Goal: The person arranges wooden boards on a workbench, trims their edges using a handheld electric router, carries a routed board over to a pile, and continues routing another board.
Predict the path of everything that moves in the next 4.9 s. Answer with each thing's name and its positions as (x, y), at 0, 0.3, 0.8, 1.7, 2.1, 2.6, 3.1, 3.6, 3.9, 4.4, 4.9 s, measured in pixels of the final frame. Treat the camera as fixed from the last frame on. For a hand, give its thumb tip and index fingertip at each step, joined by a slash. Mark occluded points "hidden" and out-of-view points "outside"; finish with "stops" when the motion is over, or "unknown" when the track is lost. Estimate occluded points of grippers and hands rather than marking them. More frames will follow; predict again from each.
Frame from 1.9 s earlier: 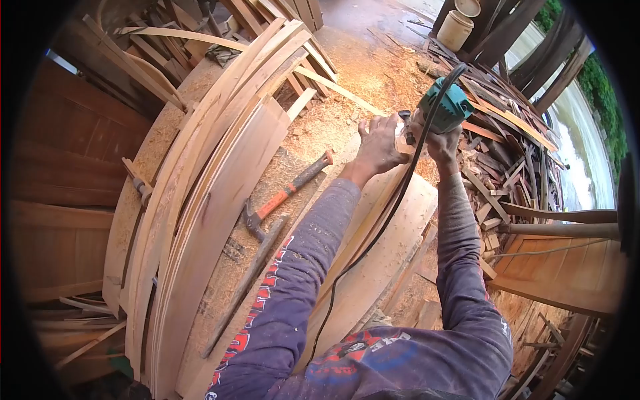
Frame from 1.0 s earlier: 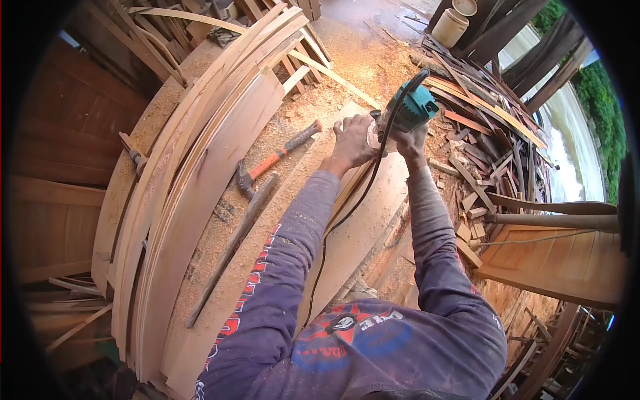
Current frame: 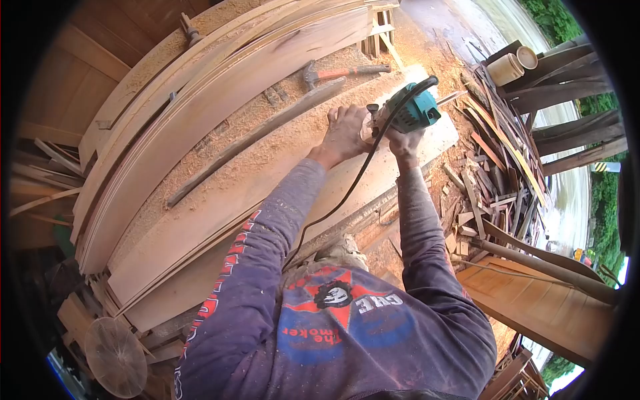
teal handheld electric router: (403, 113) (359, 135) (280, 189) (276, 195) (412, 114) (467, 98) (402, 129) (278, 200) (231, 229) (184, 263) (165, 273)
left hand: (377, 150)/(366, 112) (338, 174)/(327, 140) (275, 224)/(256, 192) (274, 224)/(254, 194) (389, 148)/(380, 120) (437, 114)/(429, 91) (379, 160)/(354, 129) (282, 220)/(244, 214) (246, 242)/(211, 240) (200, 270)/(178, 276) (191, 277)/(165, 285)
right hand: (381, 119)/(390, 103) (334, 147)/(343, 131) (253, 211)/(258, 188) (250, 218)/(251, 197) (390, 124)/(396, 112) (450, 97)/(458, 82) (373, 142)/(380, 114) (265, 226)/(249, 202) (225, 260)/(204, 235) (195, 286)/(177, 277) (179, 288)/(170, 298)

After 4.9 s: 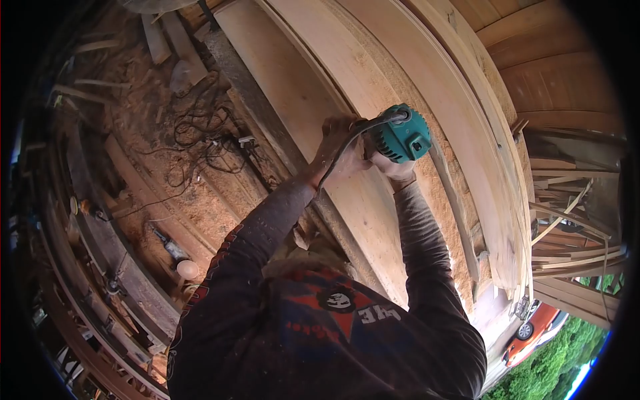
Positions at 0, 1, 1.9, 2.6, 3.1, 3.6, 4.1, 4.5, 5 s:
teal handheld electric router: (394, 138) (319, 32) outside outside outside outside outside outside outside
left hand: (369, 162)/(366, 120) (312, 70)/(296, 41) (279, 28)/(262, 10) (255, 4)/outside outside outside outside outside outside
right hand: (368, 150)/(362, 135) (293, 46)/(303, 27) (249, 2)/outside outside outside outside outside outside outside

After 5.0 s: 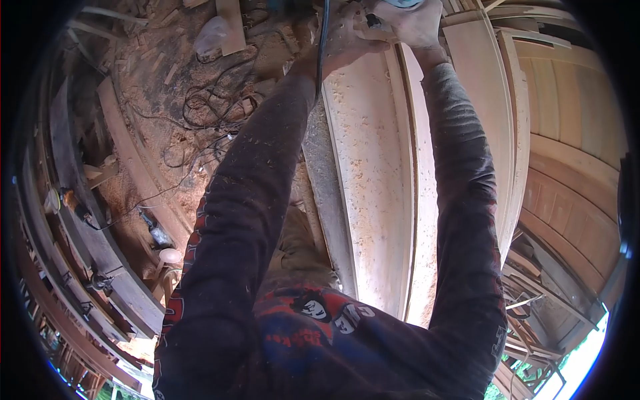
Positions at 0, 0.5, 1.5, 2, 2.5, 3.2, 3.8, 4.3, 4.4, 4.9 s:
teal handheld electric router: (396, 7) (408, 21) (439, 149) outside outside (435, 110) (472, 196) (482, 232) (481, 238) (465, 283)
left hand: (395, 39)/outside (392, 75)/(366, 26) (401, 173)/(391, 130) (391, 55)/(376, 7) (391, 46)/outside (407, 152)/(393, 114) (424, 217)/(424, 182) (431, 240)/(430, 210) (430, 245)/(429, 217) (425, 282)/(426, 265)
right hand: (359, 20)/outside (383, 34)/(396, 6) (407, 161)/(420, 131) (379, 3)/outside (369, 2)/outside (408, 139)/(423, 111) (442, 224)/(456, 206) (457, 259)/(472, 246) (455, 263)/(471, 249) (444, 302)/(460, 292)

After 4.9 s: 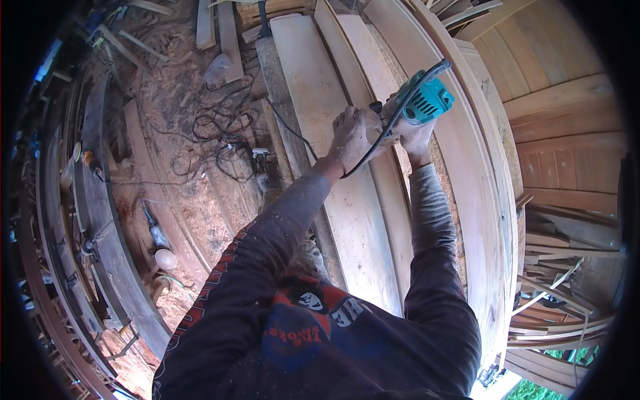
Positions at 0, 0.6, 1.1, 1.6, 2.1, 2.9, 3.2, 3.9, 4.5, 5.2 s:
teal handheld electric router: (412, 106) (434, 163) (448, 229) (450, 298) (443, 364) outside (355, 384) (373, 355) (387, 353) (384, 352)
long pale wooden board: (391, 200) (391, 200) (391, 200) (391, 200) (391, 200) (391, 200) (391, 200) (391, 200) (391, 200) (393, 250)
left hand: (383, 147)/(366, 113) (399, 200)/(385, 161) (408, 259)/(404, 227) (414, 318)/(417, 300) (409, 367)/(425, 350) outside (375, 391)/(387, 386) (384, 337)/(399, 331) (423, 216)/(409, 190) (408, 211)/(401, 204)
right hand: (388, 115)/(399, 97) (407, 176)/(420, 154) (423, 250)/(438, 232) (431, 314)/(444, 305) (434, 366)/(438, 365) outside/(381, 397) (352, 393)/(376, 386) (366, 366)/(382, 358) (384, 364)/(399, 357) (406, 393)/(411, 390)

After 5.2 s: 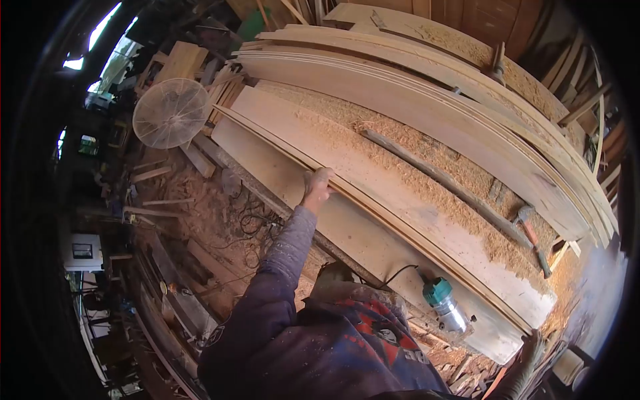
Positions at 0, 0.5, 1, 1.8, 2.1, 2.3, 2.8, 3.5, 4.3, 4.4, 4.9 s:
long pale wooden board: (368, 205) (319, 209) (241, 238) (198, 240) (193, 233) (192, 227) (187, 203) (184, 189) (166, 173) (165, 170) (166, 155)
left hand: (332, 170)/(330, 170) (242, 187)/(245, 174) (202, 225)/(204, 217) (206, 241)/(206, 239) (197, 228)/(199, 228) (199, 220)/(200, 221) (197, 186)/(198, 189) (179, 206)/(184, 208) (169, 190)/(176, 192) (169, 185)/(176, 186) (177, 169)/(181, 170)
right hand: (525, 337)/(531, 331) (514, 318)/(519, 311) (463, 334)/(473, 326) (210, 240)/(205, 232) (219, 234)/(214, 225) (217, 250)/(218, 246) (181, 221)/(182, 218) (181, 206)/(186, 207) (177, 193)/(182, 197) (181, 197)/(186, 201) (194, 209)/(198, 213)

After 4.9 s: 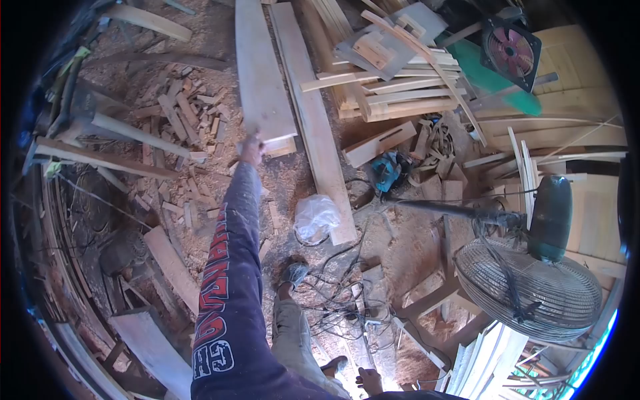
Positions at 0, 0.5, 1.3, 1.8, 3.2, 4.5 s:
long pale wooden board: (505, 365) (505, 365) (505, 365) (505, 365) (505, 365) outside
left hand: (258, 127)/(259, 131) (276, 313)/(271, 317) (412, 393)/(412, 386) outside (506, 371)/(515, 367) outside
right hand: (358, 368)/(358, 372) (354, 372)/(354, 375) outside outside outside outside

